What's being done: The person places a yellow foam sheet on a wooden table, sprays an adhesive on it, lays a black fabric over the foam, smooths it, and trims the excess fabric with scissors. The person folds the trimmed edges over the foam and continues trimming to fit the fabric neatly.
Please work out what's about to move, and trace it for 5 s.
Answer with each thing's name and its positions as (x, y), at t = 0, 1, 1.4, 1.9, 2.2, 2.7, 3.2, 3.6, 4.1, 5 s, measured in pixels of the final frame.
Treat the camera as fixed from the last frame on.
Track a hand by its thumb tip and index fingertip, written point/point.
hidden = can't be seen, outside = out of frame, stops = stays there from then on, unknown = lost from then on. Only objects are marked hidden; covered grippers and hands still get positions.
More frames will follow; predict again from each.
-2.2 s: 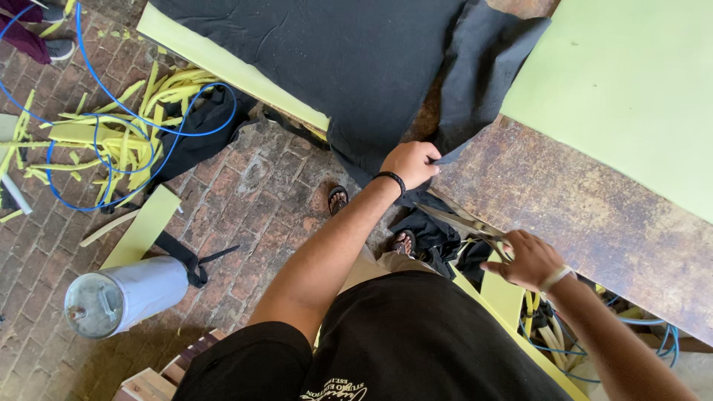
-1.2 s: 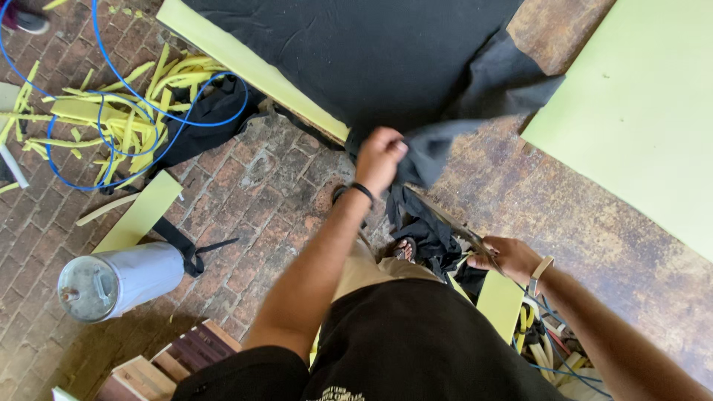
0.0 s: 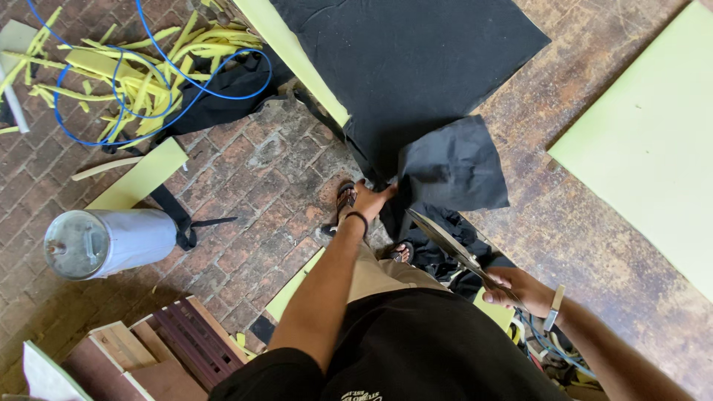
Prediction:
large brass-handled scissors: (469, 263) (394, 201) (369, 178) (391, 109) (436, 53) outside stops
long black fabric strip: (440, 173) (444, 196) (435, 199) (333, 202) (262, 159) (259, 71) (232, 31) (240, 51) (250, 59) (251, 89)
left hand: (393, 192)/(367, 187) (366, 212)/(369, 200) (359, 218)/(363, 203) (263, 177)/(261, 164) (202, 109)/(199, 108) (217, 22)/(222, 28) outside (181, 6)/(195, 11) (202, 17)/(207, 11) (247, 67)/(263, 67)
right hand: (483, 296)/(488, 294) (404, 228)/(419, 238) (381, 204)/(396, 216) (396, 141)/(410, 151) (441, 97)/(457, 91) (414, 123)/(426, 127) (343, 73)/(344, 64) (286, 87)/(292, 79) (322, 119)/(331, 111) (242, 124)/(251, 108)

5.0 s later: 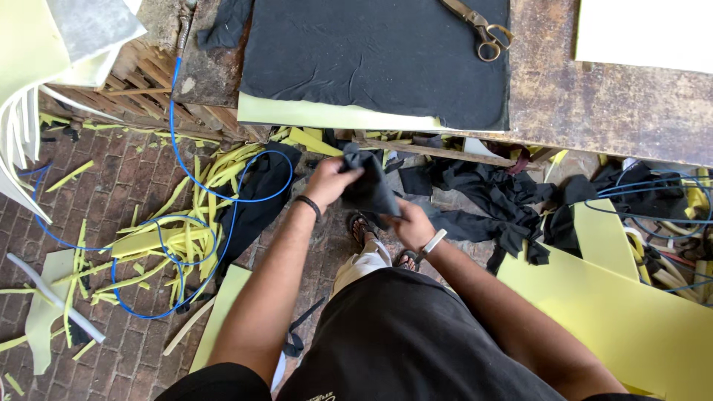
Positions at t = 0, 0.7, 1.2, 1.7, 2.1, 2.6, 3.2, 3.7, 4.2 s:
long black fabric strip: (369, 187) (302, 221) (340, 190) (320, 169) (295, 164) (339, 199) (314, 183) (305, 186) (343, 181)
left hand: (359, 172)/(361, 165) (258, 183)/(264, 166) (254, 161)/(241, 145) (274, 151)/(265, 139) (219, 132)/(207, 127) (307, 168)/(308, 158) (258, 146)/(252, 147) (205, 152)/(190, 144) (204, 147)/(202, 149)
right hand: (383, 219)/(377, 202) (381, 224)/(370, 211) (404, 231)/(404, 215) (364, 192)/(367, 179) (399, 171)/(396, 160) (336, 192)/(333, 168) (359, 217)/(368, 204) (410, 190)/(417, 184) (486, 185)/(491, 182)

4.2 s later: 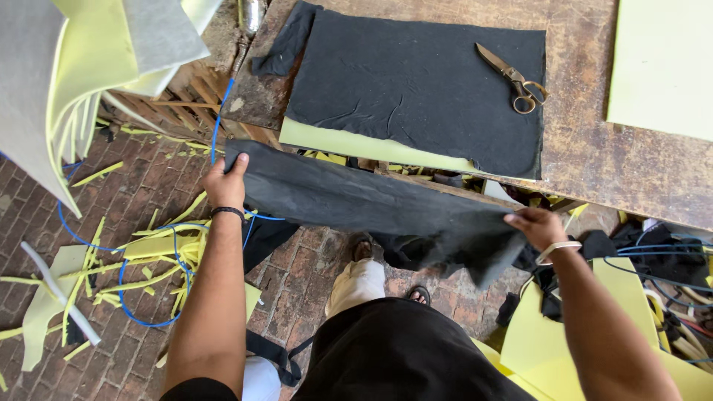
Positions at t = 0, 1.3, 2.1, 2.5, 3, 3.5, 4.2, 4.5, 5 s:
long black fabric strip: (373, 203) (337, 163) (330, 165) (347, 161) (366, 172) (377, 164) (375, 163) (375, 169) (380, 168)
left hand: (247, 156)/(244, 157) (291, 139)/(278, 141) (284, 119)/(273, 118) (283, 116)/(273, 116) (283, 118)/(275, 116) (278, 117)/(274, 114) (284, 123)/(277, 109) (326, 147)/(308, 124) (382, 169)/(372, 145)
right hand: (510, 221)/(514, 218) (369, 173)/(376, 153) (384, 209)/(392, 208) (427, 196)/(432, 195) (473, 225)/(483, 226) (495, 198)/(495, 205) (497, 191)/(496, 192) (499, 190)/(495, 194) (482, 188)/(490, 197)

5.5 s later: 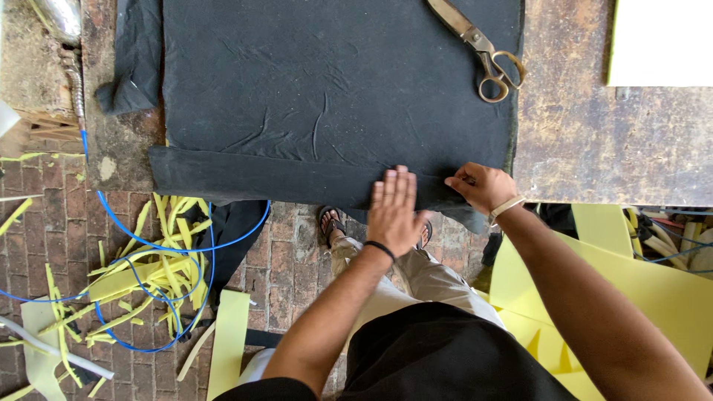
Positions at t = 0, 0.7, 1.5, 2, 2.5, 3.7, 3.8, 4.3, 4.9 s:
long black fabric strip: (323, 182) (304, 187) (294, 195) stops
left hand: (428, 209)/(406, 173) (274, 179)/(252, 153) (219, 174)/(200, 145) (209, 168)/(186, 140) (306, 191)/(300, 159) (319, 188)/(316, 156) (289, 179)/(279, 146) (218, 166)/(186, 137) (255, 176)/(222, 156)
right hand: (445, 182)/(459, 182) (442, 190)/(456, 188) (227, 213)/(229, 176) (366, 182)/(402, 153) (328, 190)/(341, 155) (332, 181)/(347, 149) (333, 184)/(348, 149) (379, 183)/(411, 149) (390, 177)/(410, 142)

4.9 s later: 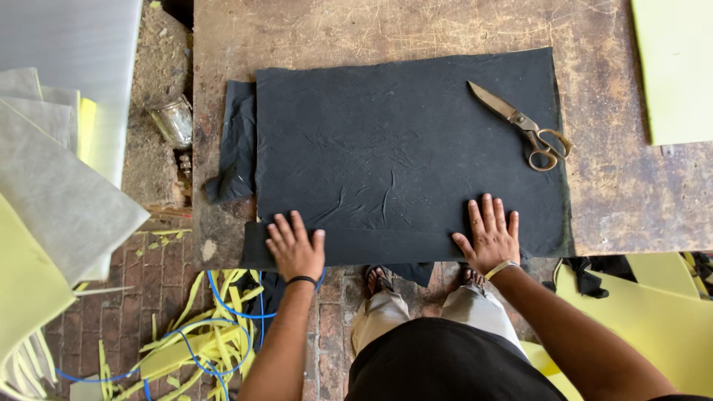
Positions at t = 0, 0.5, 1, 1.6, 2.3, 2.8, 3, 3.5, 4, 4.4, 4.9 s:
large brass-handled scissors: (525, 124) (525, 124) (541, 131) (609, 176) (603, 203) (588, 220) (605, 233) (581, 260) (554, 279) (522, 282) (443, 288)
long black fabric strip: (388, 246) (388, 246) (427, 270) (413, 283) (469, 287) (470, 290) (466, 285) (445, 281) (426, 283) (402, 283) (374, 280)
left hand: (322, 230)/(293, 211) (415, 246)/(377, 230) (532, 266)/(495, 267) (510, 276)/(498, 280) (550, 269)/(542, 274) (566, 269)/(562, 266) (569, 273)/(566, 269) (561, 281)/(556, 275) (547, 287)/(539, 282) (541, 296)/(534, 290) (538, 314)/(532, 306)
right hand: (455, 232)/(472, 200) (502, 216)/(497, 186) (540, 157)/(535, 142) (588, 195)/(596, 195) (614, 184)/(609, 181) (597, 199)/(602, 190) (625, 221)/(632, 216) (577, 257)/(585, 256) (540, 272)/(558, 269) (513, 275)/(531, 270) (445, 278)/(465, 271)

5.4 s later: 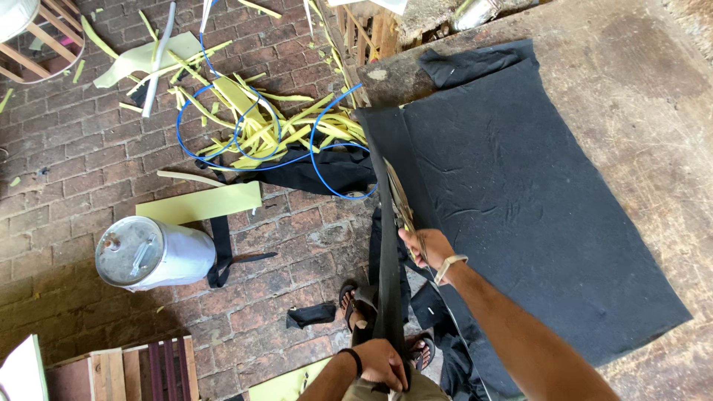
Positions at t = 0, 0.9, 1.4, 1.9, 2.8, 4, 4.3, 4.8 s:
large brass-handled scissors: (405, 215) (381, 200) (396, 211) (380, 211) (353, 210) (438, 391) (438, 371) (442, 364)
black fabric offcut: (389, 273) (380, 256) (328, 245) (344, 218) (332, 211) (422, 324) (388, 292) (388, 292)
thin yellow foam strip: hidden (372, 179) (380, 204) (377, 210) (344, 153) hidden hidden hidden
left hand: (398, 390)/(403, 385) (343, 298)/(341, 289) (315, 208)/(309, 203) (308, 186)/(305, 179) (323, 203)/(333, 200) (396, 303)/(401, 303) (397, 278)/(400, 278) (401, 232)/(402, 235)
right hand: (399, 229)/(413, 247) (376, 216)/(390, 235) (391, 229)/(401, 245) (384, 200)/(392, 210) (352, 212)/(345, 228) (405, 385)/outside (405, 361)/(403, 385) (415, 348)/(408, 369)

